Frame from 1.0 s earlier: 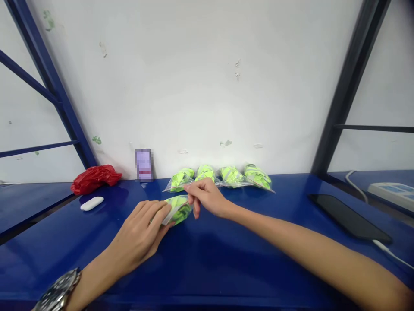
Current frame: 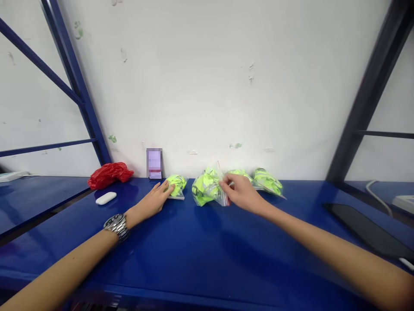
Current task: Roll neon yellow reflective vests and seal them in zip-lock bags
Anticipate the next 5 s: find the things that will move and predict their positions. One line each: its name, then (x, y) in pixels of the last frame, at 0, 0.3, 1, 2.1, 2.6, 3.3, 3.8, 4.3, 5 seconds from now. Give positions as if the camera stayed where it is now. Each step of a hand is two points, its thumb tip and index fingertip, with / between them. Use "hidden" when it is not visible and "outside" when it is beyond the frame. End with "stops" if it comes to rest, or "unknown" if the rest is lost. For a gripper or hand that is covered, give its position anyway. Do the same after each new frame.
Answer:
zip-lock bag packed with a neon vest: (176, 186) (182, 179) (186, 180) stops
neon yellow reflective vest with black buckle: (207, 187) (217, 194) (215, 197) (214, 198) (216, 196) (218, 205) (216, 209) (234, 195) (227, 230)
clear zip-lock bag: (211, 187) (221, 196) (218, 198) (216, 199) (220, 201) (226, 206) (224, 210) (198, 194) (222, 165)
left hand: (161, 197)/(175, 187) (174, 190)/(181, 179) (226, 217)/(223, 222) (226, 221)/(226, 224) (223, 213)/(222, 216) (205, 189)/(208, 200) (199, 184)/(195, 199) (186, 174)/(188, 185) (206, 151)/(206, 158)
right hand: (219, 183)/(225, 190) (230, 201)/(237, 207) (231, 210)/(232, 220) (232, 215)/(235, 222) (233, 208)/(229, 199) (240, 195)/(247, 197) (238, 203)/(225, 206) (248, 195)/(246, 193) (246, 192)/(248, 202)

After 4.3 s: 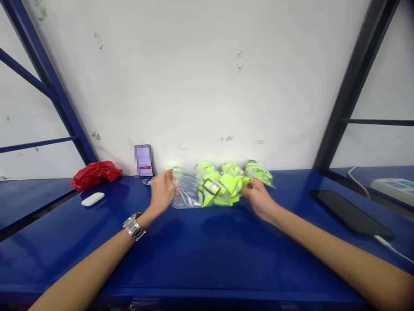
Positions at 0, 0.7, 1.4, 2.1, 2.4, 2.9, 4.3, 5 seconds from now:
neon yellow reflective vest with black buckle: (221, 188) (215, 224) (219, 213) (215, 210) (209, 170) (202, 192) stops
clear zip-lock bag: (185, 190) (211, 159) (222, 165) stops
left hand: (171, 170)/(175, 181) (193, 145)/(194, 152) (229, 299)/(243, 264) (184, 236)/(189, 222) (205, 204)/(210, 190) (209, 221)/(209, 196) (207, 215)/(207, 191) (201, 209)/(199, 185)
right hand: (234, 187)/(233, 185) (234, 185)/(236, 195) (240, 185)/(244, 197) (243, 161)/(252, 178) (227, 119)/(225, 123) (220, 207)/(215, 197) (220, 215)/(212, 189) (228, 203)/(223, 184)

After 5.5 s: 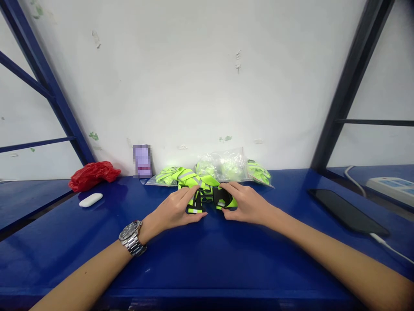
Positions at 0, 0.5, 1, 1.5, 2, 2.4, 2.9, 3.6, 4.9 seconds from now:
left hand: (203, 213)/(202, 187) (204, 215)/(204, 188) (207, 218)/(206, 192) (209, 220)/(209, 193) (210, 222)/(211, 195) (211, 215)/(210, 187) (213, 210)/(215, 207) (201, 182)/(201, 174) (202, 205)/(207, 206)
right hand: (226, 208)/(218, 187) (225, 210)/(218, 189) (224, 212)/(214, 187) (222, 214)/(212, 182) (222, 216)/(210, 186) (221, 211)/(213, 188) (221, 201)/(219, 183) (213, 219)/(199, 206) (219, 202)/(224, 210)

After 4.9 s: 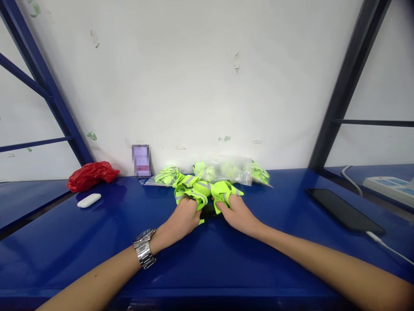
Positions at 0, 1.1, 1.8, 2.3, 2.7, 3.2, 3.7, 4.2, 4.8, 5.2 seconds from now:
neon yellow reflective vest with black buckle: (204, 190) (200, 193) (200, 193) (200, 195) (200, 195) (198, 197) (200, 201) (207, 182) (213, 182) (205, 194)
left hand: (201, 205)/(206, 206) (216, 225)/(214, 226) (218, 232)/(216, 227) (211, 225)/(203, 223) (205, 226)/(210, 225) (200, 226)/(200, 225) (199, 182)/(187, 182) (206, 151)/(204, 146) (222, 221)/(227, 208) (205, 233)/(205, 212)
right hand: (218, 201)/(223, 210) (202, 207)/(206, 211) (208, 213)/(209, 214) (210, 216)/(215, 222) (208, 211)/(210, 215) (201, 228)/(206, 215) (200, 228)/(208, 217) (202, 228)/(211, 221) (206, 228)/(205, 214) (202, 229)/(203, 214)

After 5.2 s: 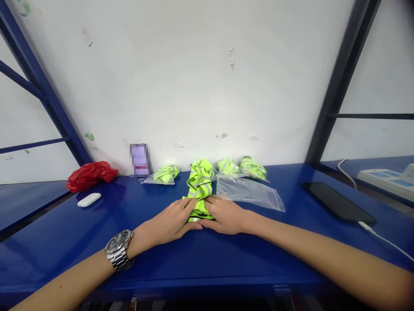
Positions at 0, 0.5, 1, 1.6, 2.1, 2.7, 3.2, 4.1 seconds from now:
neon yellow reflective vest with black buckle: (201, 189) (198, 187) (197, 187) (197, 193) (196, 195) (194, 194) (193, 191) (188, 201)
left hand: (201, 227)/(201, 207) (200, 219)/(196, 213) (192, 216)/(196, 212) (189, 211)/(193, 210) (189, 212)/(188, 215) (186, 212)/(189, 212) (194, 228)/(193, 209) (183, 208)/(182, 214)
right hand: (198, 223)/(199, 209) (208, 217)/(200, 197) (200, 214)/(199, 213) (197, 212)/(210, 215) (195, 213)/(205, 217) (199, 228)/(201, 213) (199, 213)/(195, 209) (202, 205)/(202, 207)

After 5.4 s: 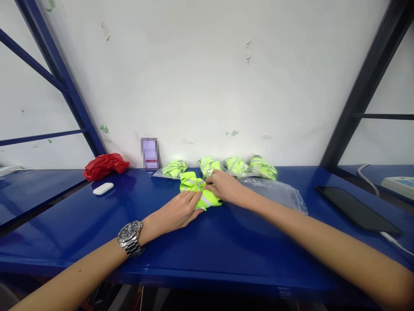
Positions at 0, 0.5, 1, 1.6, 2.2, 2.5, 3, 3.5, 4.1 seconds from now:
neon yellow reflective vest with black buckle: (201, 193) (197, 190) (206, 203) (209, 202) (201, 198) (201, 194) (205, 205) (205, 201) (208, 199)
left hand: (203, 210)/(205, 196) (204, 209)/(203, 193) (200, 208)/(205, 202) (200, 201)/(200, 194) (198, 196)/(197, 195) (204, 205)/(200, 190) (198, 203)/(195, 211) (202, 189)/(189, 203) (203, 194)/(205, 184)
right hand: (207, 187)/(209, 190) (206, 200)/(208, 194) (210, 209)/(220, 207) (206, 196)/(209, 196) (198, 210)/(199, 191) (200, 207)/(203, 190) (199, 212)/(212, 207) (197, 192)/(209, 191) (203, 184)/(207, 186)

